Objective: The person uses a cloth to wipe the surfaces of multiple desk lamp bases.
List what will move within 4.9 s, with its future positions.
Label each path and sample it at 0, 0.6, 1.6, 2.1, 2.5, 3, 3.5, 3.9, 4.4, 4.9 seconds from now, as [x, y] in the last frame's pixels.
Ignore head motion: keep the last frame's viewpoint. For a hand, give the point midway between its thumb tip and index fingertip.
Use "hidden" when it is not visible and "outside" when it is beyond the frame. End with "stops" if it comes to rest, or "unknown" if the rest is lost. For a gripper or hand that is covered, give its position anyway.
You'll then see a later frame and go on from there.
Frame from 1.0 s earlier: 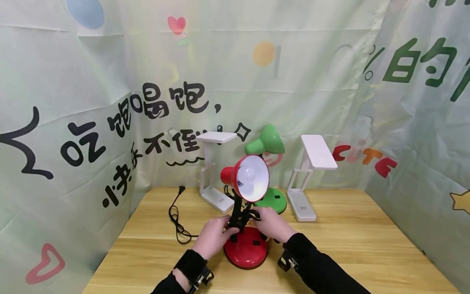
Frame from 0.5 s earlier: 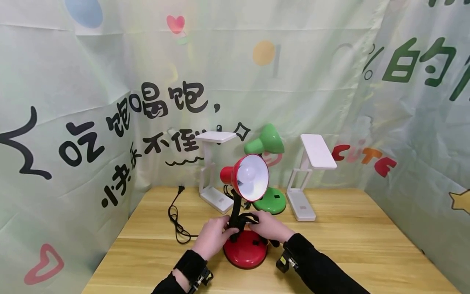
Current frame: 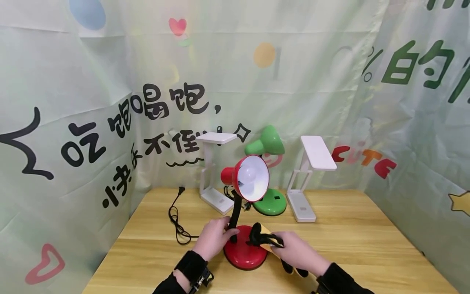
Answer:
yellow and black cleaning cloth: [269, 241] [259, 267] [265, 263] [270, 247] [257, 225] [245, 223] [255, 222] [274, 246] [258, 268] [233, 265]
right hand: [277, 247] [262, 292] [265, 287] [279, 252] [267, 221] [243, 217] [266, 220] [281, 244] [267, 283] [235, 283]

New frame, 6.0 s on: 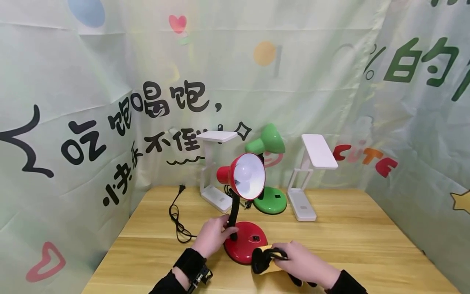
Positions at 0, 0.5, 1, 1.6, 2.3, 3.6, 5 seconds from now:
yellow and black cleaning cloth: [270, 261] [274, 235] [246, 221] [245, 219] [276, 252] hidden [262, 257]
right hand: [279, 261] [281, 230] [253, 215] [248, 211] [281, 251] unknown

